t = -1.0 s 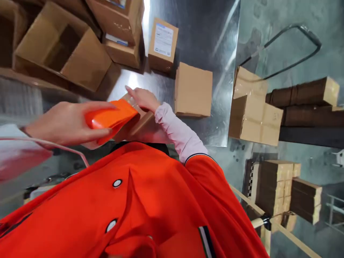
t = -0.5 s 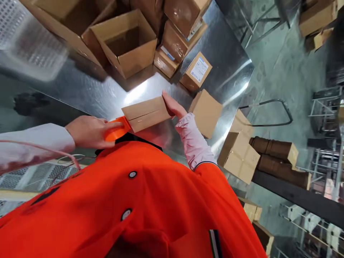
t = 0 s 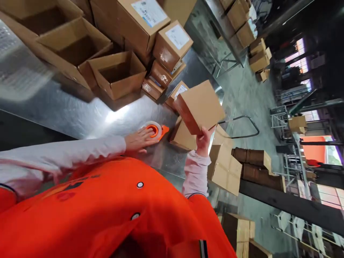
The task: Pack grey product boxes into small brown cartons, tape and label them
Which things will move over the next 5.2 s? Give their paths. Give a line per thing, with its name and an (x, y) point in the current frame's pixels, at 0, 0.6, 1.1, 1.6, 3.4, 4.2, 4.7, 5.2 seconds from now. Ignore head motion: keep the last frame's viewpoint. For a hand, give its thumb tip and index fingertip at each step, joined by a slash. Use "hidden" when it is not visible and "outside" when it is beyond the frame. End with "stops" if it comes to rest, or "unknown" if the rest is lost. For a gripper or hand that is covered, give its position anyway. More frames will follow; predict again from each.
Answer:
orange tape dispenser: (154, 132) (162, 133) stops
small brown carton: hidden (134, 97) (105, 74) stops
left hand: (143, 146)/(154, 139) (106, 117)/(112, 119) outside outside outside outside outside unknown

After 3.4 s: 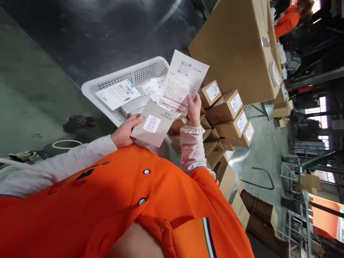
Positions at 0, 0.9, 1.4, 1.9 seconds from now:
grey product box: (153, 124) (150, 124) (146, 115) (139, 115)
white leaflet with red print: (184, 82) (171, 115) (149, 135) (155, 124)
left hand: (143, 117)/(143, 118) (144, 114)/(145, 118) (141, 131)/(137, 120) (137, 109)/(131, 97)
right hand: (187, 93)/(186, 92) (176, 123)/(174, 114) (160, 129)/(159, 118) (159, 126)/(157, 118)

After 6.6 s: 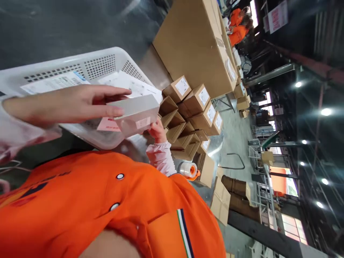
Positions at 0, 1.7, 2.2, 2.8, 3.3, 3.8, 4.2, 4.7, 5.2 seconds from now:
grey product box: (134, 115) (101, 98) (96, 98) (130, 135) (136, 131) (143, 121) (135, 117) stops
white leaflet with red print: (132, 93) (151, 109) (147, 113) (140, 126) (134, 121) stops
white shipping label with barcodes: (54, 82) (54, 82) (54, 82) (54, 82) (69, 88) (76, 89) (89, 82) (115, 103) (117, 105)
left hand: (124, 112)/(128, 95) (99, 115)/(98, 101) (88, 116)/(106, 114) (123, 128)/(126, 117) (63, 96)/(38, 83) (63, 93)/(52, 88) (82, 99)/(81, 90) (99, 114)/(103, 107) (99, 116)/(102, 110)
right hand: (150, 114)/(143, 127) (163, 108)/(151, 111) (162, 108)/(149, 114) (149, 126)/(141, 134) (145, 131)/(143, 133) (149, 123)/(143, 128) (145, 121)/(137, 127) (144, 121)/(139, 125) (143, 121)/(140, 124)

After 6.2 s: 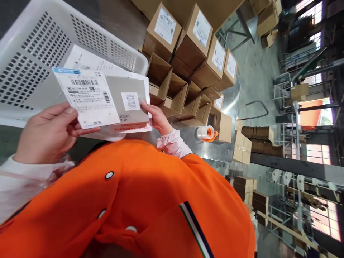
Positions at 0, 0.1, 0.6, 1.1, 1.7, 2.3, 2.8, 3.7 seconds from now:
left hand: (84, 115)/(79, 113) (84, 117)/(79, 113) (84, 115)/(83, 110) (83, 114)/(84, 107) (83, 115)/(80, 110) (86, 111)/(80, 109) unknown

